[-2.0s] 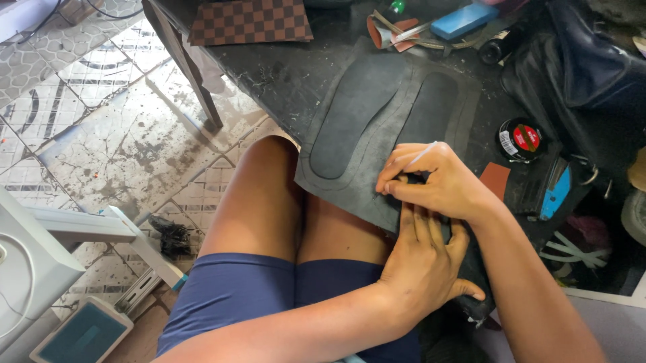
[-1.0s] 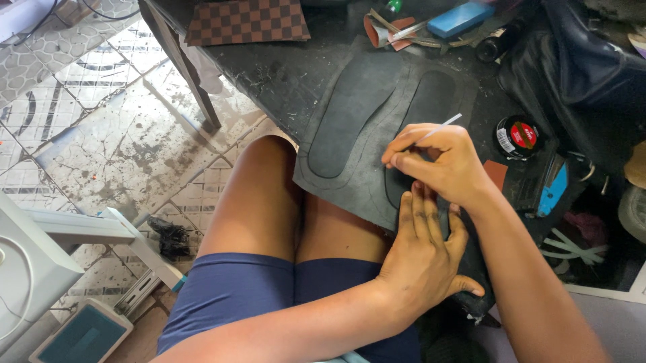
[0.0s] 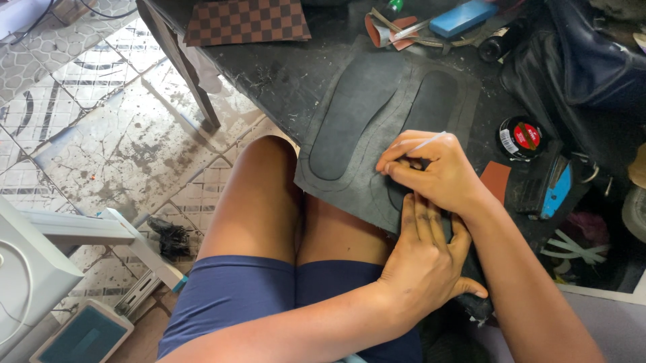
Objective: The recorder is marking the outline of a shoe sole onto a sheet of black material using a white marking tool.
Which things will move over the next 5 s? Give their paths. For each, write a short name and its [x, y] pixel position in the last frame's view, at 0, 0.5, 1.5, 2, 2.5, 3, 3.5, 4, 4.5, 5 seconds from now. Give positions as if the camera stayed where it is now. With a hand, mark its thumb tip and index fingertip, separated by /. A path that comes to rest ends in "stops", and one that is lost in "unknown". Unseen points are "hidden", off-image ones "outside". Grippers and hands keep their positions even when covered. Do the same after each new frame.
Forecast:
thin white marking pen: [415, 150] [412, 159] [417, 150] [419, 146] [414, 155] [418, 148] [421, 143] [468, 110] [422, 136] [420, 138]
right hand: [392, 173]/[380, 166] [392, 186]/[383, 183] [396, 170]/[384, 165] [395, 164]/[385, 160] [396, 177]/[385, 173] [396, 169]/[385, 163] [398, 159]/[390, 154] [430, 120]/[425, 114] [401, 160]/[395, 156] [401, 159]/[393, 154]

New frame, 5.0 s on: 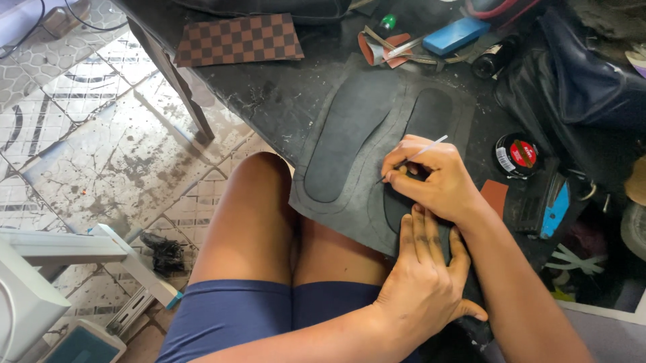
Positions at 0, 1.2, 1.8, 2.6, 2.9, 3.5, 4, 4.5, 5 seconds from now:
thin white marking pen: [414, 157] [417, 158] [417, 152] [421, 146] [420, 149] [420, 142] [426, 140] [423, 139] [435, 130]
right hand: [396, 179]/[386, 174] [394, 178]/[387, 175] [395, 169]/[388, 162] [398, 165]/[392, 158] [396, 166]/[390, 160] [398, 156]/[393, 150] [401, 154]/[397, 150] [399, 151]/[394, 147] [407, 140]/[403, 136]

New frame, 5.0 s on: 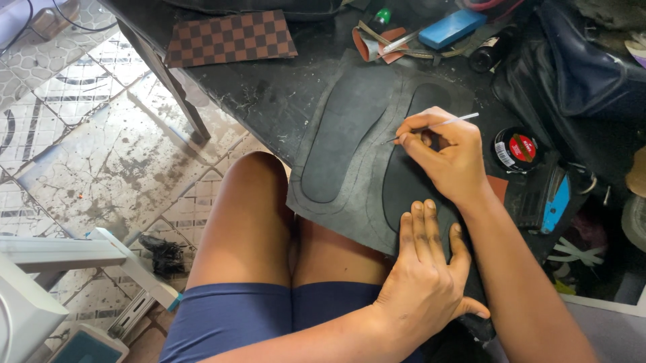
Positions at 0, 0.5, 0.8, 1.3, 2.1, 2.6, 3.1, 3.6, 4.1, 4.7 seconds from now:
thin white marking pen: [432, 127] [423, 131] [423, 131] [430, 125] [425, 127] [427, 123] [433, 112] [424, 119] [427, 120] [447, 111]
left hand: [485, 314]/[449, 225] [487, 314]/[450, 225] [487, 313]/[449, 224] [486, 313]/[449, 225] [487, 313]/[449, 224] [488, 314]/[450, 225] [489, 314]/[450, 226] [494, 301]/[446, 222] [431, 216]/[431, 216] [435, 212]/[435, 198]
right hand: [404, 138]/[400, 133] [398, 143]/[394, 139] [399, 143]/[394, 139] [403, 137]/[400, 133] [403, 136]/[399, 132] [405, 133]/[401, 127] [406, 122]/[407, 120] [399, 129]/[402, 128] [404, 128]/[404, 124] [416, 123]/[416, 119]

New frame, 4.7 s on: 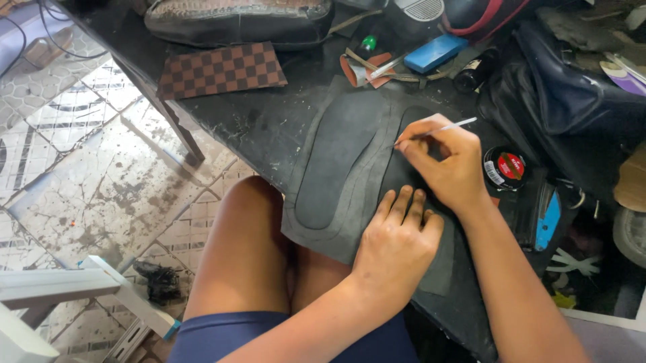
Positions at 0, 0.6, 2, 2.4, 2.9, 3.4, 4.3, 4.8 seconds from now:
thin white marking pen: [433, 132] [417, 144] [425, 134] [427, 133] [475, 79] [427, 110] [433, 111] [400, 147]
left hand: [426, 231]/[425, 217] [425, 232]/[425, 219] [427, 231]/[425, 218] [427, 232]/[426, 217] [425, 229]/[425, 216] [424, 234]/[424, 217] [428, 234]/[425, 219] [462, 265]/[422, 216]
right hand: [404, 144]/[404, 140] [395, 158]/[394, 149] [405, 143]/[405, 134] [406, 142]/[406, 134] [443, 89]/[440, 83] [404, 134]/[403, 126] [408, 130]/[407, 124] [388, 168]/[380, 164]

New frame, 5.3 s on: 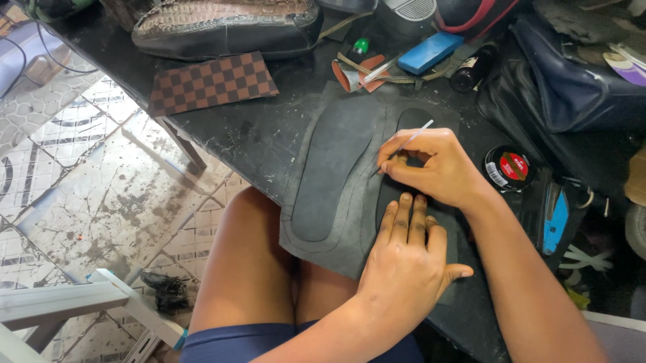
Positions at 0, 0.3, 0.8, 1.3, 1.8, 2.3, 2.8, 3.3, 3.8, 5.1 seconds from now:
thin white marking pen: [403, 147] [409, 138] [408, 137] [414, 128] [418, 121] [420, 116] [423, 109] [425, 104] [427, 98] [427, 93]
right hand: [389, 169]/[382, 164] [393, 158]/[389, 156] [392, 157]/[386, 149] [396, 148]/[391, 143] [403, 138]/[398, 134] [404, 132]/[399, 128] [408, 126]/[402, 120] [409, 120]/[404, 113] [410, 112]/[405, 106] [408, 104]/[406, 101]

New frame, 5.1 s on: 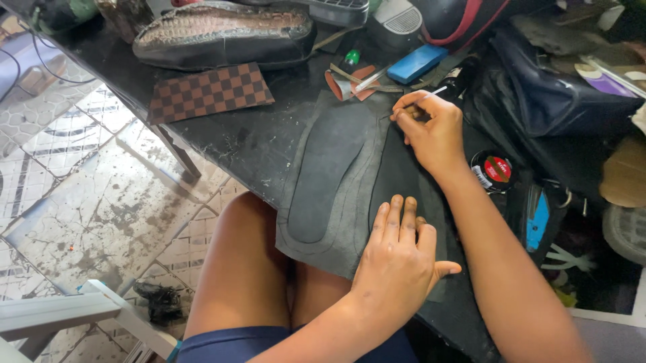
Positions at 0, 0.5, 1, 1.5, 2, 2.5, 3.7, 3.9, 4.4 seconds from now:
thin white marking pen: [416, 102] [458, 102] [541, 113] [501, 126] [471, 135] stops
left hand: [459, 269]/[419, 220] [457, 277]/[420, 231] [457, 279]/[422, 243] [415, 247]/[420, 217] [327, 188]/[320, 166] [254, 194]/[261, 198] [309, 222]/[303, 224] stops
right hand: [399, 112]/[396, 110] [440, 110]/[437, 112] [499, 137]/[506, 119] [462, 174]/[461, 169] [392, 209]/[411, 176] [405, 200]/[412, 184] [436, 186]/[458, 185] [441, 182]/[452, 187] [456, 181]/[467, 185]

